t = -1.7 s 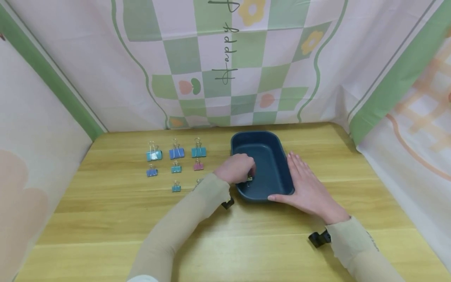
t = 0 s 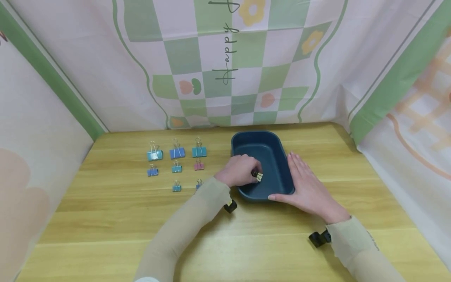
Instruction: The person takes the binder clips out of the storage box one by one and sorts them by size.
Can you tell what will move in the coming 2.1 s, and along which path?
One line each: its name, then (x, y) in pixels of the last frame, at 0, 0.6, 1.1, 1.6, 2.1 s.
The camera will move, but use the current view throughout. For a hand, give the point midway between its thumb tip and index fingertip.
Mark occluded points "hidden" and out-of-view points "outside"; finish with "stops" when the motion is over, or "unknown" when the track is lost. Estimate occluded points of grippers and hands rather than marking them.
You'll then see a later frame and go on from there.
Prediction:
small yellow binder clip: (259, 176) (241, 166) (178, 170) (156, 189) hidden
left hand: (269, 177) (251, 167) (188, 172) (168, 189) unknown

